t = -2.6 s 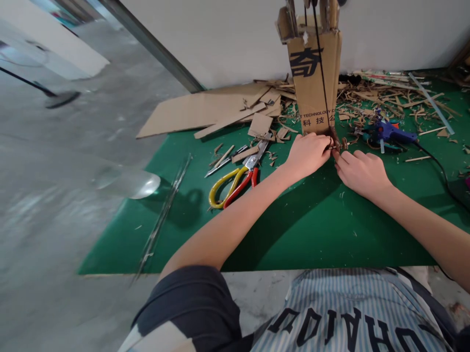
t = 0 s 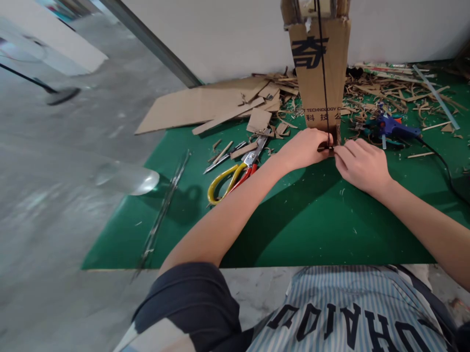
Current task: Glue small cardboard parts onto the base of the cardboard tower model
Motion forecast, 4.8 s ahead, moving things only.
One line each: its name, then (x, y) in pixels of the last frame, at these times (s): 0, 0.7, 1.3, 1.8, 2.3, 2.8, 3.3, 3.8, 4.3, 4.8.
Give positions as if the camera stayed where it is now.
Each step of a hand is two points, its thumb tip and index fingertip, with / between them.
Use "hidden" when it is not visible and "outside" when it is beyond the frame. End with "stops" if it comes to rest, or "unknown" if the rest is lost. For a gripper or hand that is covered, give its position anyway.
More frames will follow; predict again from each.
right hand: (340, 153)/(337, 157) (339, 150)/(334, 148) (338, 150)/(332, 149) (337, 149)/(331, 150) (337, 148)/(330, 151) (336, 148)/(329, 151) (336, 146)/(329, 152) (338, 146)/(329, 151) (335, 154)/(327, 145) (333, 151)/(328, 149)

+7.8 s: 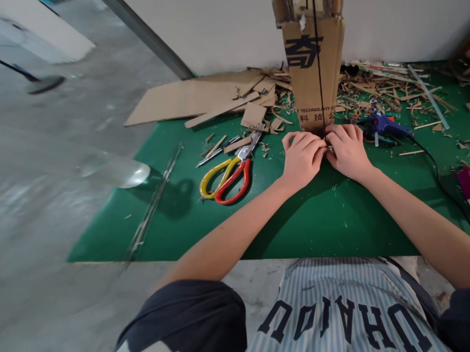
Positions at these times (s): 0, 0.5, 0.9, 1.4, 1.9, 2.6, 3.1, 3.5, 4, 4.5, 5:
left hand: (322, 145)/(324, 149) (321, 146)/(325, 150) (316, 149)/(313, 139) (316, 148)/(320, 148) (316, 148)/(321, 148) (315, 149)/(319, 150) (317, 149)/(319, 149) (322, 144)/(328, 142) (321, 147)/(324, 148) (317, 148)/(320, 152) (319, 145)/(323, 146)
right hand: (326, 148)/(321, 142) (327, 147)/(326, 150) (328, 148)/(325, 144) (326, 146)/(321, 148) (325, 145)/(320, 151) (324, 149)/(319, 147) (326, 145)/(320, 148) (336, 146)/(324, 145) (330, 143)/(320, 148) stops

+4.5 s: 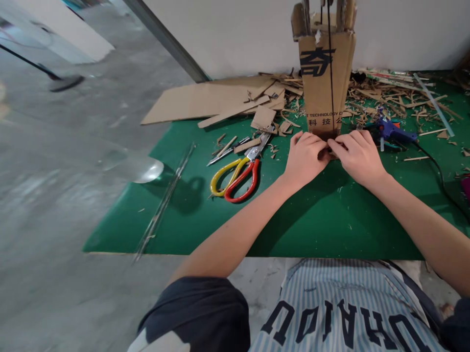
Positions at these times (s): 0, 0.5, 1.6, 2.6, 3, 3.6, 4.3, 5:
right hand: (337, 146)/(327, 144) (338, 148)/(329, 149) (336, 148)/(328, 156) (335, 146)/(332, 143) (336, 147)/(328, 147) stops

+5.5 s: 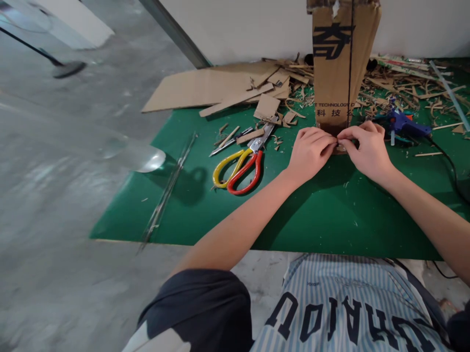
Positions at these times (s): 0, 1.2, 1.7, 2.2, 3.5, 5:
right hand: (340, 138)/(336, 140) (344, 145)/(336, 150) (343, 143)/(338, 152) (346, 145)/(340, 155) (339, 144)/(338, 150) (341, 142)/(335, 146)

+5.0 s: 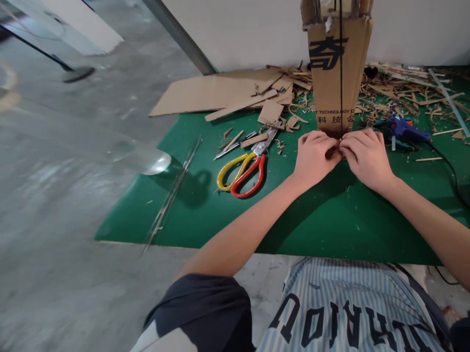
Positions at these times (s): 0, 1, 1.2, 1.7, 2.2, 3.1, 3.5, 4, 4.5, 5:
cardboard tower model: (337, 71) (339, 72) (341, 74) (334, 73) (347, 76) (343, 75) (331, 73) (344, 75) (351, 75) (345, 76)
left hand: (336, 151)/(338, 153) (339, 152)/(338, 150) (337, 151)/(341, 149) (336, 151)/(341, 148) (336, 146)/(342, 143) (336, 149)/(341, 148) (335, 144)/(340, 146) (333, 149)/(341, 148) (335, 149)/(339, 153) (339, 146)/(339, 147)
right hand: (343, 146)/(337, 150) (348, 143)/(344, 151) (346, 146)/(340, 155) (346, 142)/(337, 134) (349, 141)/(342, 143) (346, 148)/(342, 153) (349, 150)/(341, 154) (349, 150)/(340, 158) (348, 144)/(343, 150) (344, 144)/(340, 150)

